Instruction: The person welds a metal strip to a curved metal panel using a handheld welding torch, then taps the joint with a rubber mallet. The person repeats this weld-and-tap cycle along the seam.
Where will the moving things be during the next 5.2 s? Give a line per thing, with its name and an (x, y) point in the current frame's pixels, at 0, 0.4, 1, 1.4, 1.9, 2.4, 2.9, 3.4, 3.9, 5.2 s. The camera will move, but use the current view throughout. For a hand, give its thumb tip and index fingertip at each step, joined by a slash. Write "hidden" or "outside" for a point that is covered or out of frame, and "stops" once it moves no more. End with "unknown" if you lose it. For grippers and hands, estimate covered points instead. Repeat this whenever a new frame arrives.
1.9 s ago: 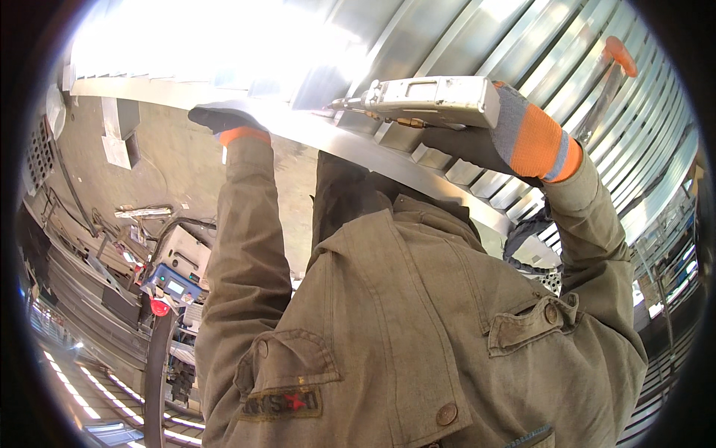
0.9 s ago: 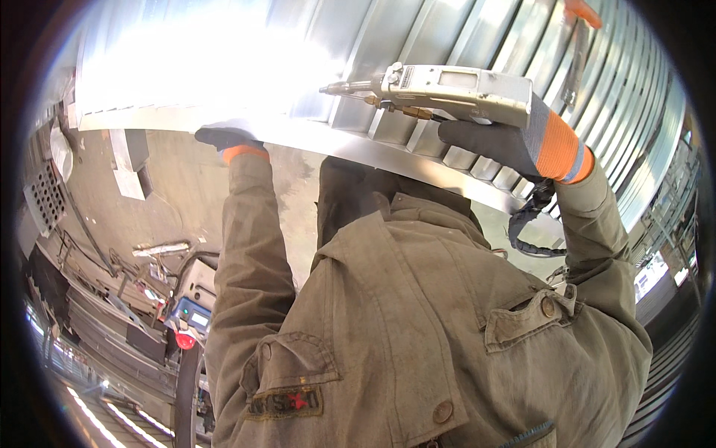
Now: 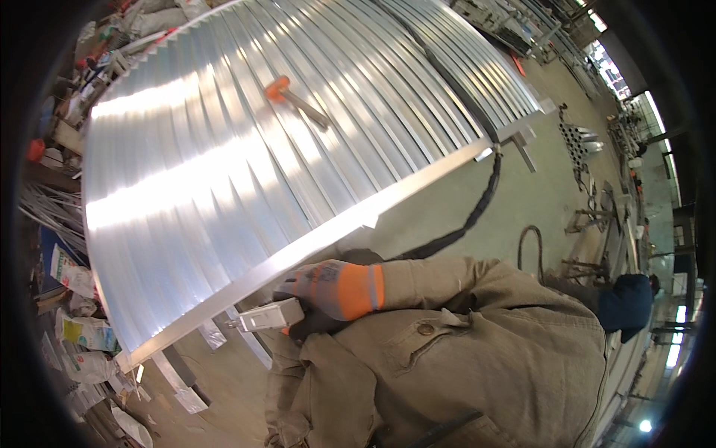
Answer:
handheld laser welding torch: (272, 316) (241, 278) (274, 190) (314, 152) (304, 171) (293, 178) (272, 168) (260, 168) (262, 168) (273, 126)
left hand: (325, 304)/(329, 292) (334, 270)/(337, 252) (334, 198)/(351, 183) (375, 168)/(383, 164) (372, 172)/(379, 176) (363, 176)/(365, 176) (231, 260)/(232, 258) (250, 251)/(248, 258) (233, 244)/(239, 251) (233, 252)/(238, 251)
right hand: (298, 328)/(280, 290) (392, 155)/(402, 141) (481, 133)/(489, 129) (491, 128)/(492, 129) (485, 118)/(487, 116) (337, 186)/(323, 182) (295, 181)/(287, 175) (286, 170)/(279, 171) (284, 168)/(280, 167) (298, 93)/(306, 85)

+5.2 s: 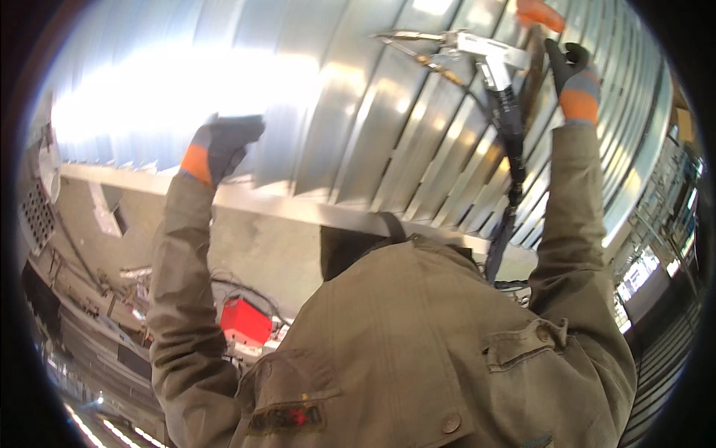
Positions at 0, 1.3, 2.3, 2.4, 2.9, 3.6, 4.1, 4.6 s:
orange rubber mallet: (538, 43) (332, 199) (332, 192) (330, 196) (331, 196) (362, 192) (598, 129) (581, 129)
left hand: (248, 130)/(257, 126) (250, 134)/(261, 124) (277, 132)/(255, 134) (277, 127)/(256, 132) (278, 129)/(257, 135) (316, 138)/(301, 140) (272, 177)/(268, 181) (244, 172)/(236, 176)
right hand: (540, 45)/(552, 46) (347, 218)/(347, 210) (352, 228)/(346, 217) (349, 222)/(348, 216) (349, 225)/(349, 218) (377, 216)/(373, 208) (588, 134)/(591, 133) (575, 133)/(578, 131)

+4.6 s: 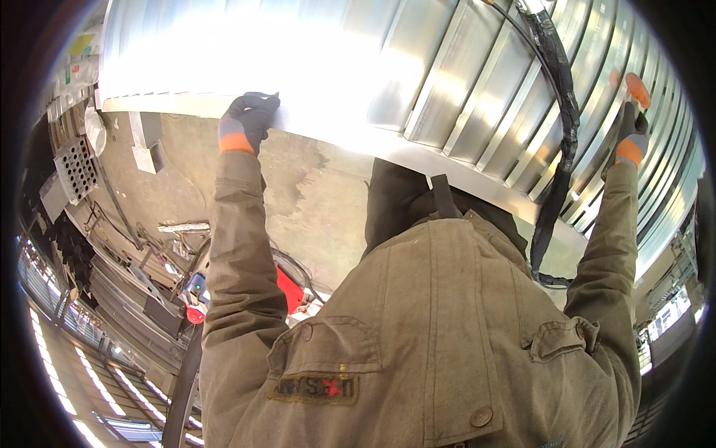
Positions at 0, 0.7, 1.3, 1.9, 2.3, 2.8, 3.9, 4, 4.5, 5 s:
handheld laser welding torch: (530, 4) (530, 4) outside (471, 71) (425, 90) (419, 90) (418, 94) (414, 92) (422, 96) (426, 96)
left hand: (276, 98)/(268, 103) (340, 78)/(321, 77) (345, 77)/(327, 74) (342, 85)/(327, 81) (342, 87)/(327, 89) (346, 86)/(327, 85) (338, 84)/(329, 87) (335, 83)/(329, 87) (337, 79)/(325, 90) (337, 80)/(324, 91)
right hand: (629, 105)/(632, 108) (555, 44)/(564, 30) (557, 27)/(553, 25) (483, 109)/(462, 73) (442, 119)/(425, 96) (434, 121)/(419, 100) (435, 127)/(410, 104) (427, 124)/(401, 99) (446, 128)/(418, 105) (449, 127)/(425, 108)

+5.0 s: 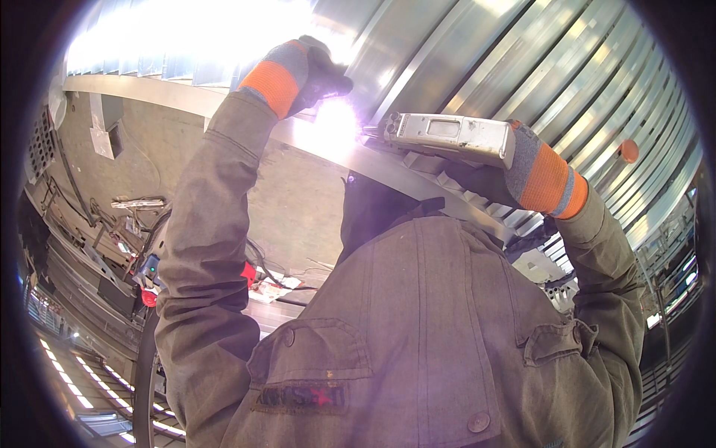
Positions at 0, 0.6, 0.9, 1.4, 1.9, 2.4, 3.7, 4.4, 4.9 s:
handheld laser welding torch: (445, 136) (447, 136) (438, 130) (443, 103) (396, 86) (393, 88) (396, 93) (398, 94) (394, 89)
left hand: (338, 83)/(320, 91) (350, 88)/(325, 83) (351, 84)/(328, 85) (226, 64)/(221, 66) (167, 90)/(180, 97) (165, 103)/(187, 82) unknown
right hand: (459, 171)/(438, 145) (458, 170)/(445, 147) (458, 168)/(443, 142) (453, 154)/(426, 109) (408, 133)/(390, 96) (402, 129)/(391, 101) (404, 132)/(382, 100) (416, 134)/(390, 100) (404, 120)/(380, 93)

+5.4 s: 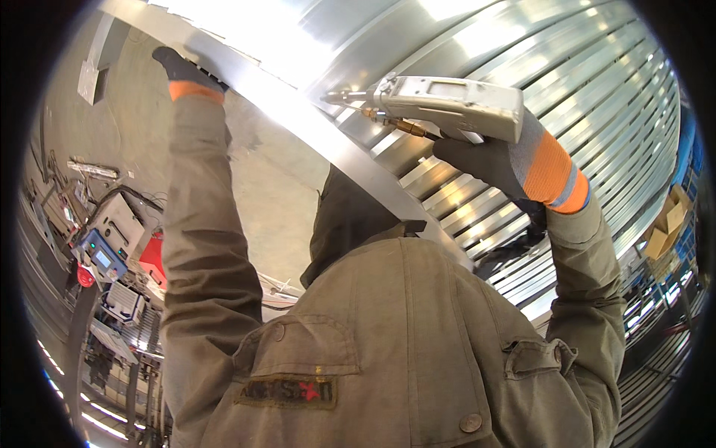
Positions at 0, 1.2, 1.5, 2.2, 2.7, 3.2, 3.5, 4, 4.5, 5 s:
handheld laser welding torch: (447, 104) (425, 102) (430, 103) (432, 109) (434, 111) (432, 111) (428, 107) (411, 93) (513, 146) (498, 232)
right hand: (440, 150)/(427, 106) (423, 142)/(408, 104) (428, 141)/(413, 105) (429, 147)/(414, 111) (431, 148)/(411, 112) (429, 152)/(409, 114) (429, 149)/(408, 110) (421, 135)/(402, 101) (504, 191)/(491, 154) (492, 261)/(493, 240)

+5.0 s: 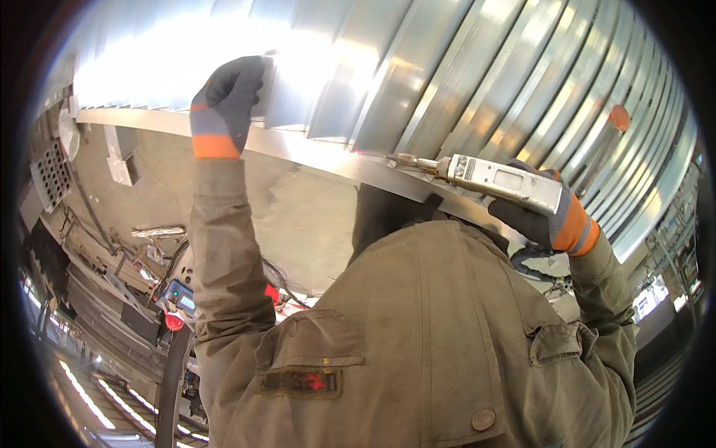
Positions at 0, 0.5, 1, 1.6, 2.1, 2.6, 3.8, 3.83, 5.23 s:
handheld laser welding torch: (498, 181) (439, 127) (357, 96) (349, 92) (352, 92) (352, 93) (356, 95) (356, 96) (506, 168)
left hand: (240, 67)/(242, 65) (180, 152)/(196, 148) (207, 131)/(227, 129) (206, 132)/(227, 128) (210, 125)/(230, 127) (210, 128)/(226, 123) (205, 127)/(227, 125) (206, 124)/(228, 125) (364, 90)/(347, 92)
right hand: (501, 216)/(493, 192) (446, 171)/(424, 136) (366, 134)/(358, 107) (354, 130)/(343, 103) (356, 128)/(345, 102) (355, 131)/(342, 105) (359, 130)/(353, 107) (359, 130)/(355, 108) (507, 202)/(494, 172)

